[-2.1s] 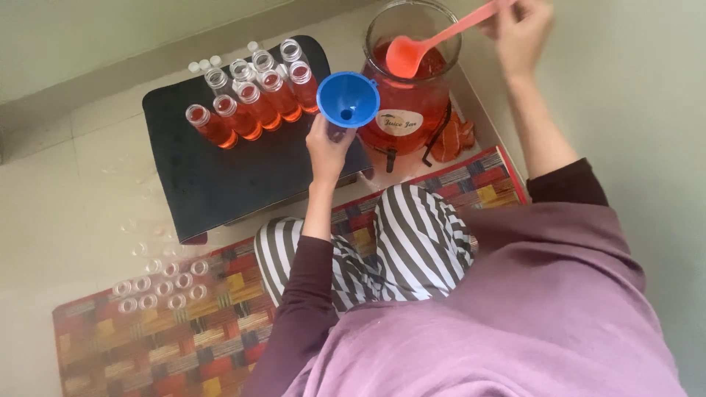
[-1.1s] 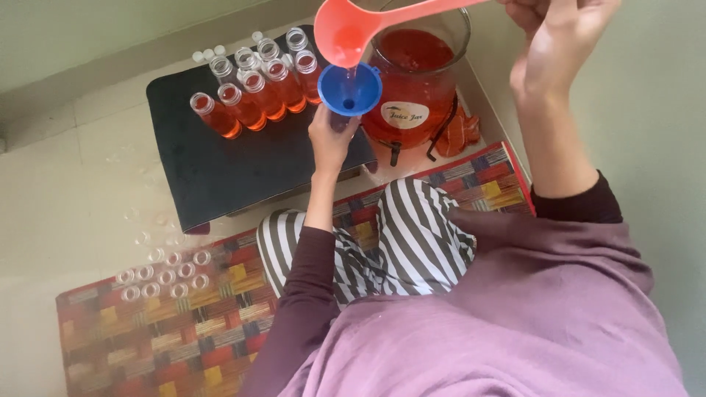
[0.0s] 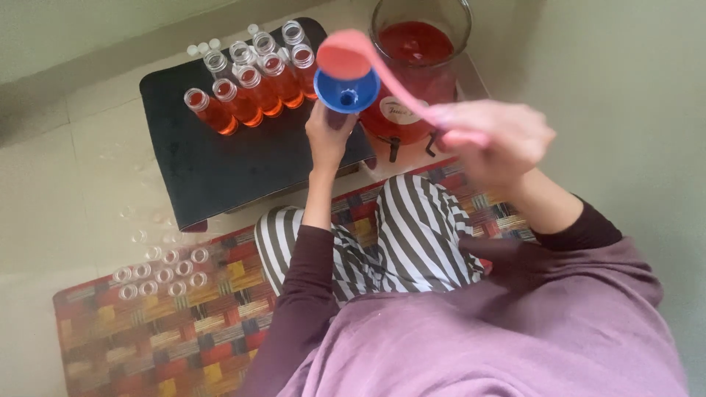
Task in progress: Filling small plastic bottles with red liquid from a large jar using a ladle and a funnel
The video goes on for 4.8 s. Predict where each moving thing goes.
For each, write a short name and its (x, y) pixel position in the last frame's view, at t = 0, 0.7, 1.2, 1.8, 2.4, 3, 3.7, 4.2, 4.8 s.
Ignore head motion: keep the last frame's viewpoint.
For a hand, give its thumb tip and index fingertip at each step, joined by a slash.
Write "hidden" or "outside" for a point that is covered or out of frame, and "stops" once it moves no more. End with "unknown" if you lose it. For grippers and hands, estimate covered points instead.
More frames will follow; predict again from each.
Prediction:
pink plastic ladle: (395, 86) (437, 43) (422, 35) (398, 22) (402, 31) (402, 55) (436, 36) (423, 25) (418, 30)
blue plastic funnel: (346, 88) (353, 85) (353, 85) (346, 88) (345, 87) (346, 86) (335, 83) (329, 81) (329, 76)
left hand: (357, 110)/(341, 93) (359, 111)/(348, 100) (360, 110)/(345, 96) (358, 109)/(347, 95) (354, 112)/(344, 105) (356, 110)/(344, 99) (351, 106)/(337, 94) (345, 105)/(337, 101) (343, 101)/(335, 96)
right hand: (455, 123)/(444, 124) (460, 15)/(450, 28) unknown

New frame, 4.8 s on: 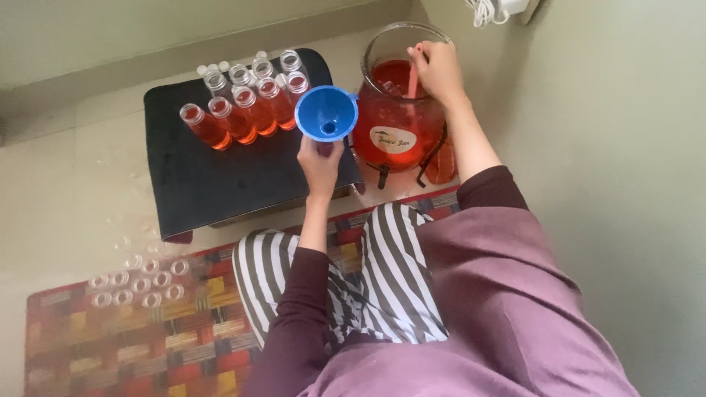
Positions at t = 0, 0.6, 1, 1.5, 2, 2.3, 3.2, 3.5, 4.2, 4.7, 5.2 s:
pink plastic ladle: (414, 77) (407, 55) (403, 75) (406, 59) (415, 49) (406, 62) (410, 61) (414, 77) (413, 69) (420, 55) (415, 72)
blue plastic funnel: (327, 114) (309, 107) (330, 111) (341, 108) (332, 111) (312, 105) (308, 108) (309, 110) stops
left hand: (338, 137)/(331, 132) (340, 136)/(318, 124) (345, 137)/(330, 125) (351, 141)/(331, 127) (350, 144)/(334, 136) (337, 135)/(317, 127) (334, 136)/(314, 128) (334, 137)/(317, 133) (335, 138)/(319, 135) stops
right hand: (409, 47)/(423, 69) (414, 29)/(409, 45) (398, 50)/(418, 72) (405, 54)/(404, 72) (407, 51)/(416, 67) (411, 35)/(413, 56) (423, 31)/(414, 49) (406, 52)/(416, 77) (413, 43)/(407, 66) (412, 43)/(415, 58) (403, 54)/(419, 79)

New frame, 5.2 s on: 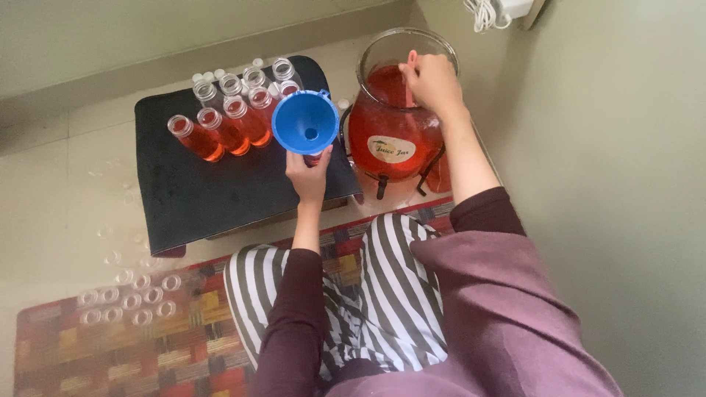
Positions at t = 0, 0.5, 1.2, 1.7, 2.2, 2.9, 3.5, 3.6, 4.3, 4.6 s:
pink plastic ladle: (410, 81) (405, 70) (410, 70) (405, 69) (401, 79) (400, 75) (409, 62) (407, 69) (408, 60) (401, 81)
right hand: (399, 63)/(415, 88) (409, 47)/(402, 64) (405, 50)/(411, 74) (395, 68)/(411, 92) (406, 47)/(397, 71) (405, 50)/(397, 69) (399, 61)/(409, 82) (399, 55)/(413, 78) (397, 58)/(403, 81) (402, 52)/(399, 75)

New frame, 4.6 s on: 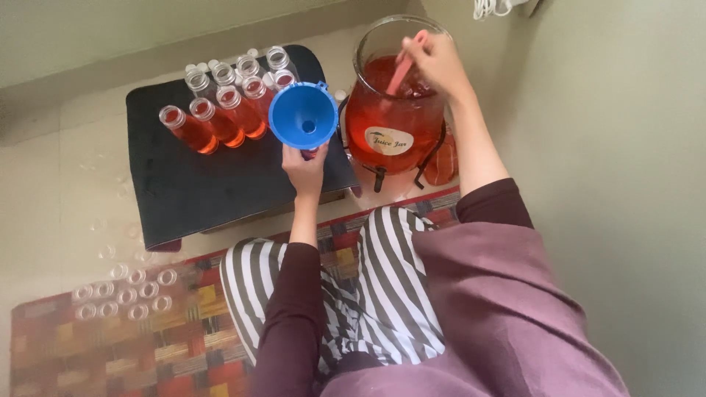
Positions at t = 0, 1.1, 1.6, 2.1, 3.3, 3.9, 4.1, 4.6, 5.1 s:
pink plastic ladle: (402, 71) (404, 62) (404, 73) (404, 64) (405, 80) (398, 67) (403, 77) (404, 61) (408, 55)
right hand: (403, 41)/(399, 64) (394, 63)/(410, 85) (399, 50)/(395, 74) (403, 38)/(396, 73) (396, 54)/(412, 80) (406, 35)/(397, 57) (398, 51)/(412, 78) (405, 39)/(405, 60) (400, 52)/(413, 81)

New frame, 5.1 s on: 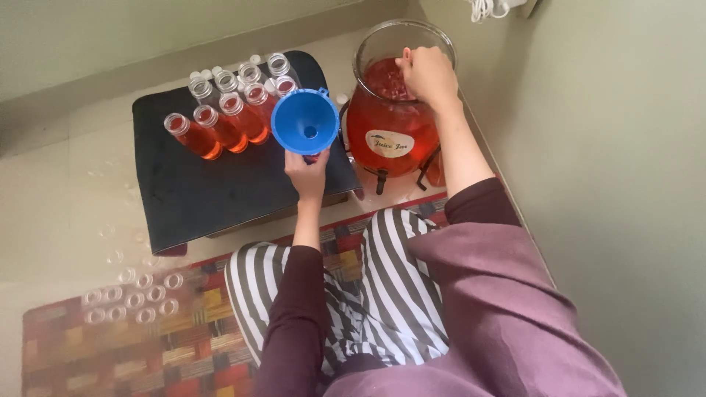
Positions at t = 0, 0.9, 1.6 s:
right hand: (398, 54)/(412, 83) (402, 45)/(410, 75) (401, 47)/(408, 67)

